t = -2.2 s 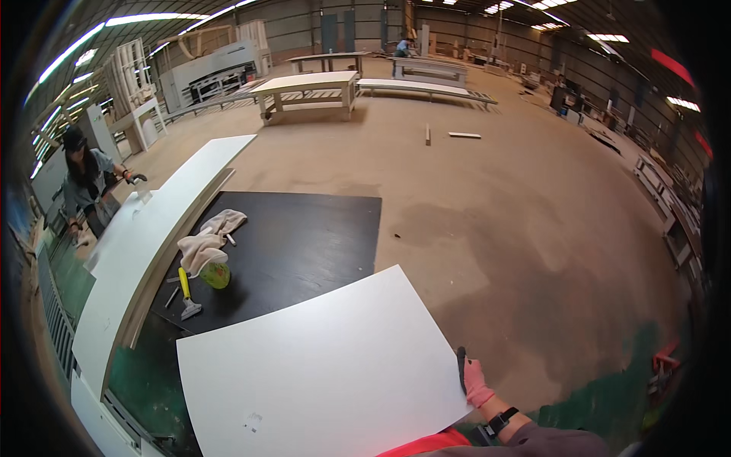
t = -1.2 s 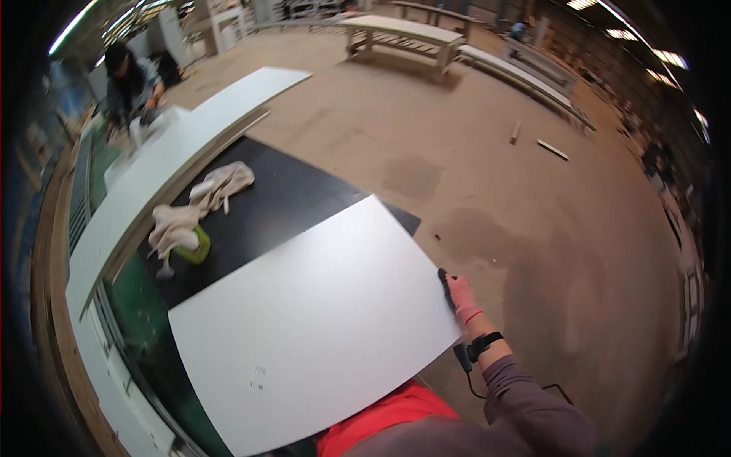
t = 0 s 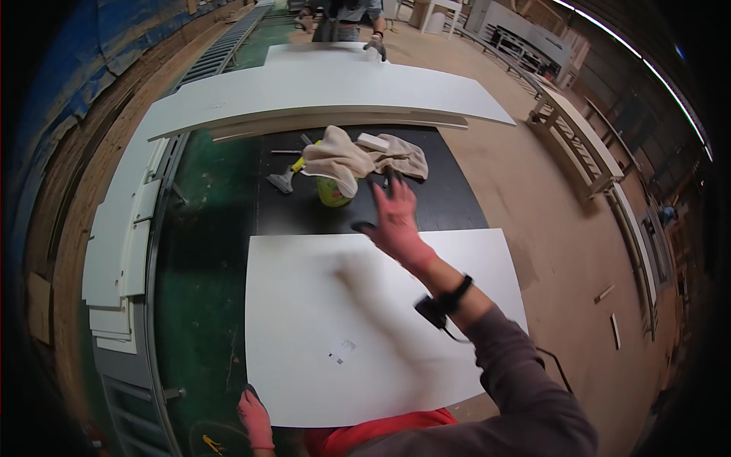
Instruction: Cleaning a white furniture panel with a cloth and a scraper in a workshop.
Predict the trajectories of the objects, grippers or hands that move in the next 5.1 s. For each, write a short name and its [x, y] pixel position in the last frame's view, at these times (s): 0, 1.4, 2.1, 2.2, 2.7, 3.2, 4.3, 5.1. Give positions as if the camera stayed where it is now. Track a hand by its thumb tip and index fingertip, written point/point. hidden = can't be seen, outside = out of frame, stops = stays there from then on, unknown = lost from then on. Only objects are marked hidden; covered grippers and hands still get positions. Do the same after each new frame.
white furniture panel: [371, 326] [407, 321] stops
stained white wiping cloth: [337, 158] [383, 368] [481, 380] [451, 389] [520, 342] [455, 312] [538, 395] [518, 355]
left hand: [248, 390]/[247, 389] [359, 387]/[355, 360] [394, 303]/[391, 284] [387, 274]/[388, 254] [393, 270]/[398, 249] [372, 256]/[372, 238] [326, 240]/[321, 223] [309, 236]/[304, 219]
right hand: [366, 227]/[379, 182] [421, 362]/[401, 342] [463, 397]/[466, 379] [430, 409]/[436, 387] [508, 352]/[526, 346] [459, 325]/[473, 311] [538, 393]/[527, 394] [491, 382]/[513, 360]

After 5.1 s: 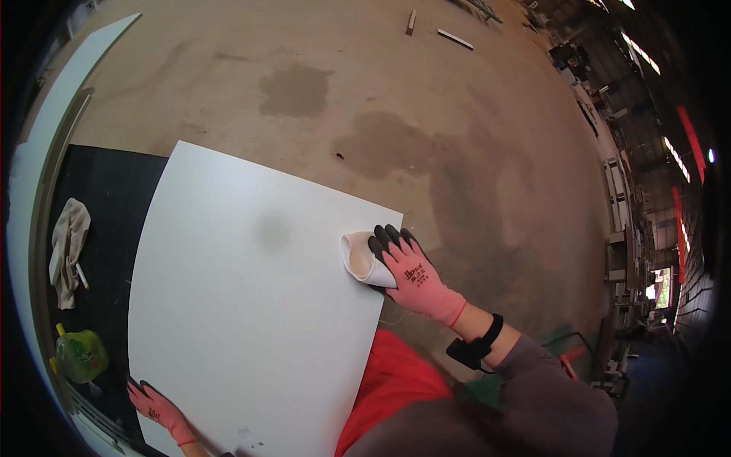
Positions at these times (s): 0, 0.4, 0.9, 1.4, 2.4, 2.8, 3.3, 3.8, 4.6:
stained white wiping cloth: [368, 257] [239, 179] [385, 248] [380, 258] [325, 194] [311, 193] [304, 187] [315, 165] [469, 254]
yellow-handled metal scraper: [62, 331] [62, 331] [62, 331] [62, 331] [62, 331] [83, 354] [108, 437] outside [268, 376]
left hand: [142, 385]/[127, 381] [143, 385]/[128, 381] [139, 393]/[124, 388] [141, 399]/[128, 394] [126, 405]/[125, 396] [86, 358]/[83, 361] unknown
right hand: [382, 284]/[374, 240] [250, 200]/[242, 162] [407, 266]/[387, 234] [410, 275]/[389, 246] [357, 215]/[332, 181] [335, 219]/[314, 187] [331, 207]/[303, 175] [325, 180]/[320, 164] [486, 235]/[456, 233]

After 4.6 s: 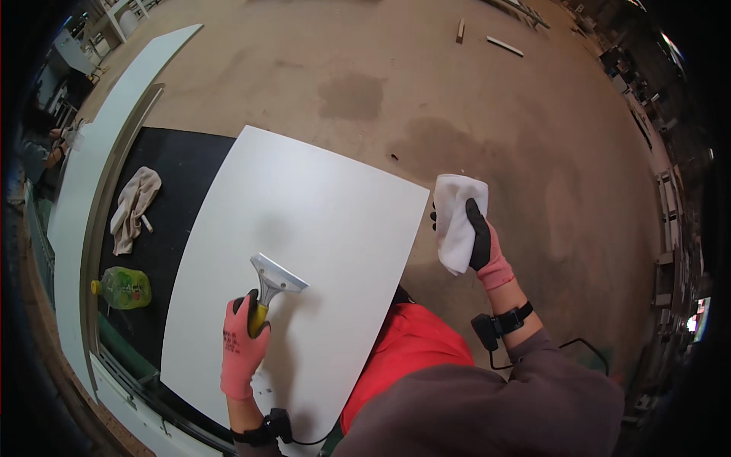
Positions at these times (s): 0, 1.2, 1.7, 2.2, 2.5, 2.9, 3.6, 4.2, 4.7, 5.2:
stained white wiping cloth: [458, 221] [454, 155] [460, 167] [467, 169] [465, 167] [470, 167] [422, 194] [475, 195] [466, 199] [465, 197]
yellow-handled metal scraper: [266, 295] [307, 194] [312, 196] [337, 200] [373, 200] [373, 200] [300, 189] [372, 189] [395, 188] [372, 177]
left hand: [260, 325]/[250, 291] [295, 223]/[299, 200] [294, 226]/[300, 202] [319, 231]/[326, 210] [355, 225]/[367, 206] [355, 227]/[365, 207] [294, 219]/[286, 193] [348, 205]/[362, 191] [374, 197]/[388, 192] [343, 197]/[358, 177]
right hand: [472, 202]/[447, 203] [463, 137]/[441, 141] [469, 150]/[448, 153] [478, 150]/[456, 153] [477, 149]/[453, 152] [482, 150]/[460, 151] [428, 215]/[429, 187] [476, 204]/[480, 194] [468, 205]/[469, 194] [468, 206]/[469, 194]

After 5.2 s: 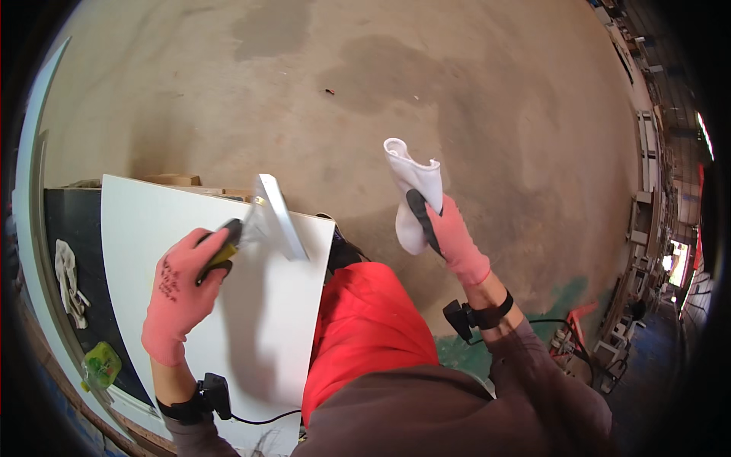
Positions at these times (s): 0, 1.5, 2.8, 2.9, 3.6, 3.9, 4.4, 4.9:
stained white wiping cloth: [413, 191] [309, 272] [299, 272] stops
yellow-handled metal scraper: [247, 232] [147, 281] [142, 234] [138, 231] [122, 209] [128, 255] [123, 238] [118, 215]
left hand: [217, 272]/[229, 234] [154, 315]/[138, 292] [143, 265]/[134, 241] [140, 261]/[130, 238] [122, 236]/[116, 215] [132, 277]/[122, 258] [122, 261]/[116, 241] [116, 238]/[111, 218]
right hand: [417, 210]/[421, 182] [336, 303]/[294, 276] [332, 302]/[293, 279] [330, 303]/[292, 279] [335, 301]/[281, 275] [329, 299]/[277, 274] [327, 299]/[290, 275] [327, 301]/[280, 275]

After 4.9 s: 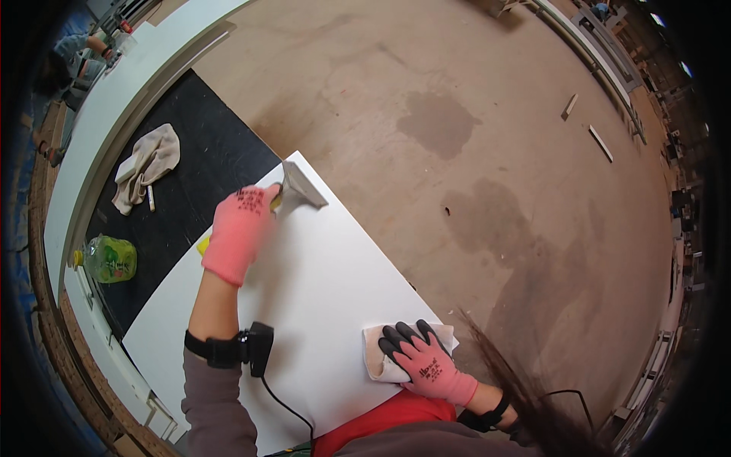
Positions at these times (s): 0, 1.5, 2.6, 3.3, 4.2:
stained white wiping cloth: [397, 352] [289, 186] [361, 266] [352, 272] [309, 250]
yellow-handled metal scraper: [284, 198] [170, 311] [221, 239] [247, 212] [148, 269]
left hand: [268, 213]/[273, 191] [167, 338]/[155, 316] [205, 257]/[208, 241] [228, 229]/[233, 208] [153, 307]/[137, 288]
right hand: [402, 382]/[387, 348] [273, 214]/[285, 179] [355, 305]/[361, 265] [346, 308]/[348, 267] [308, 281]/[294, 238]

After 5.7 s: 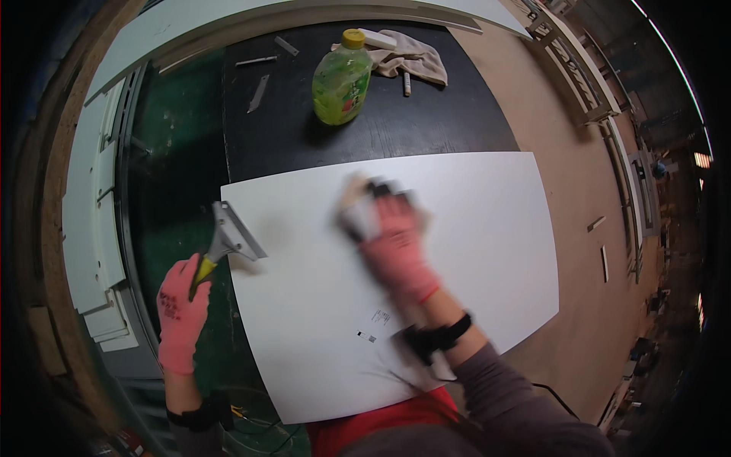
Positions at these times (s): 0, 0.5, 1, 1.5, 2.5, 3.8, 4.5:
stained white wiping cloth: [375, 210] [542, 234] [540, 235] [536, 231] [502, 171] [263, 264] [507, 313]
yellow-handled metal scraper: [217, 251] [273, 220] [336, 195] [399, 181] [213, 228] [195, 416] [281, 422]
left hand: [199, 285]/[189, 256] [251, 242]/[258, 213] [312, 212]/[319, 188] [376, 191]/[383, 171] [204, 268]/[195, 235] [210, 435]/[190, 423] [279, 442]/[262, 431]
right hand: [358, 229]/[381, 194] [534, 237]/[549, 234] [531, 239]/[547, 233] [526, 241]/[543, 231] [488, 182]/[505, 169] [265, 289]/[255, 256] [505, 330]/[513, 305]

